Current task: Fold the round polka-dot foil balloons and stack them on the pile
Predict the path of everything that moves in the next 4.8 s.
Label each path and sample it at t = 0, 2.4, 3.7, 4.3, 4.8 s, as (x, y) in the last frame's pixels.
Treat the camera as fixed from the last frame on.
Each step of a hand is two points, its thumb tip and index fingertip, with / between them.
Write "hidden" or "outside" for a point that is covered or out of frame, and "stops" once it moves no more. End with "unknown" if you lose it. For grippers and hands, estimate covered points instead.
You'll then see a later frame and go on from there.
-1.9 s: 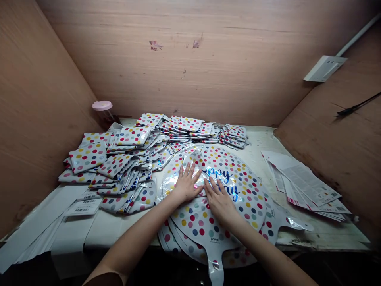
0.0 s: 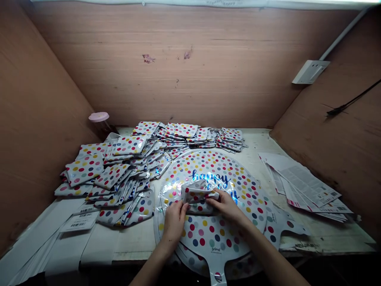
polka-dot foil balloon: (199, 198) (89, 148) (87, 151) stops
polka-dot foil balloon: (214, 203) (212, 196) (204, 198) (209, 171) (209, 166)
left hand: (185, 202)/(185, 210) (105, 147)/(98, 139) (202, 253)/(203, 255) (192, 193)/(190, 177) (168, 176)/(177, 174)
right hand: (206, 198)/(207, 197) (219, 246)/(222, 249) (205, 156)/(211, 159) (238, 188)/(229, 177) (251, 180)/(244, 179)

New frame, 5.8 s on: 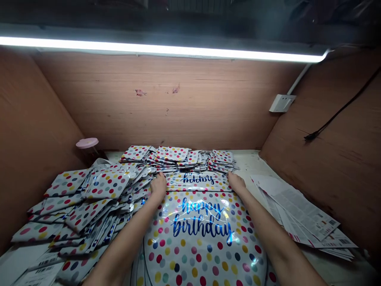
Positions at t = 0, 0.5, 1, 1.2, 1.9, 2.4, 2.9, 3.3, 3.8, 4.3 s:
polka-dot foil balloon: (198, 180) (195, 182) (207, 231) (202, 244) (193, 251) (194, 252) (181, 249) (179, 221) (182, 225) (183, 259)
left hand: (165, 179)/(166, 177) (208, 184)/(204, 179) (193, 239)/(207, 238) (186, 253)/(198, 251) (189, 254)/(203, 237) (190, 254)/(201, 235) (173, 254)/(178, 244) (172, 227)/(164, 214) (173, 226)/(173, 218) outside/(187, 253)
right hand: (225, 178)/(228, 176) (220, 194)/(219, 191) (226, 213)/(219, 213) (222, 222)/(222, 224) (218, 240)/(219, 236) (202, 231)/(197, 226) (198, 258)/(191, 256) (195, 223)/(197, 215) (182, 216)/(182, 201) outside/(188, 273)

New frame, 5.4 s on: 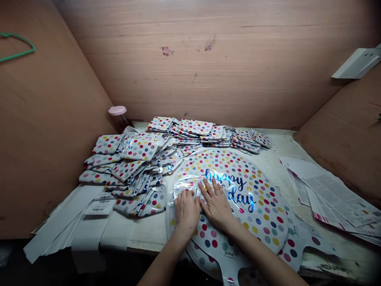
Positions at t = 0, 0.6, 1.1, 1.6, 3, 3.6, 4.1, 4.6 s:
polka-dot foil balloon: (198, 192) (174, 186) (105, 161) stops
polka-dot foil balloon: (229, 200) (229, 200) (229, 200) hidden (224, 172) (230, 175) (223, 217) (224, 197)
left hand: (197, 196)/(195, 195) (159, 189)/(160, 187) (118, 164)/(115, 163) (170, 181)/(166, 165) (204, 187)/(207, 173) (167, 176)/(184, 171) (170, 217)/(174, 218) (193, 187)/(194, 174)
right hand: (202, 200)/(199, 183) (224, 201)/(222, 183) unknown

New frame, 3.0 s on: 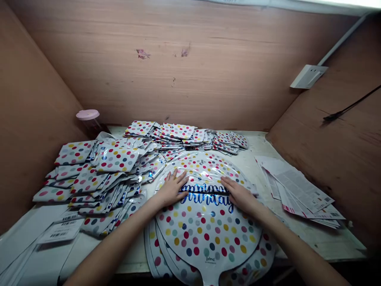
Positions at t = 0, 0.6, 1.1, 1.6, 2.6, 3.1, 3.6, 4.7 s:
polka-dot foil balloon: (205, 176) (207, 181) (204, 224) (205, 202) (209, 211) (204, 231) (200, 199) (198, 208)
left hand: (186, 194)/(190, 179) (140, 189)/(159, 182) (148, 232)/(154, 232) (175, 195)/(175, 182) (210, 225)/(212, 209) (192, 242)/(199, 234) (183, 215)/(183, 206) (191, 237)/(199, 215)
right hand: (232, 196)/(219, 183) (272, 208)/(257, 197) (261, 250)/(246, 243) unknown

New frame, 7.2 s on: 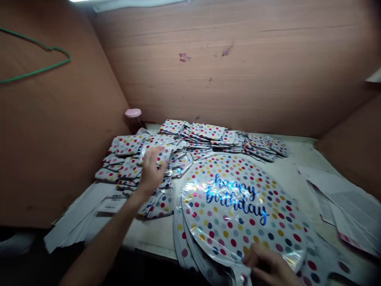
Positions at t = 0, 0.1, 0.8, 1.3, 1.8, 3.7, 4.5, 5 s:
polka-dot foil balloon: hidden (238, 207) (241, 203) (237, 177) (240, 180) (260, 224) (222, 193) (227, 194)
left hand: (166, 165)/(163, 153) (205, 218)/(207, 194) outside/(233, 255) (216, 200)/(218, 182) (198, 180)/(202, 182) (232, 196)/(245, 198) (208, 198)/(202, 186) (211, 196)/(209, 192)

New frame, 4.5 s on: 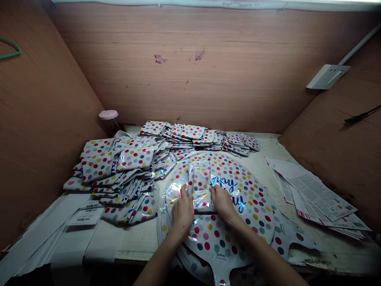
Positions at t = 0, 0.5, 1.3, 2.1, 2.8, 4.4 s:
polka-dot foil balloon: (202, 189) (207, 190) (213, 208) (208, 193) (208, 193) (135, 156)
polka-dot foil balloon: (219, 207) (219, 207) (219, 207) (219, 207) (219, 207) (219, 196)
left hand: (190, 196)/(184, 185) (192, 194)/(191, 190) (197, 220)/(203, 216) (198, 194)/(197, 189) (196, 201)/(196, 192) (202, 243)/(202, 240)
right hand: (212, 189)/(211, 191) (199, 183)/(200, 169) (226, 238)/(216, 222) (205, 200)/(203, 184) (205, 197)/(200, 183) (243, 257)/(228, 238)

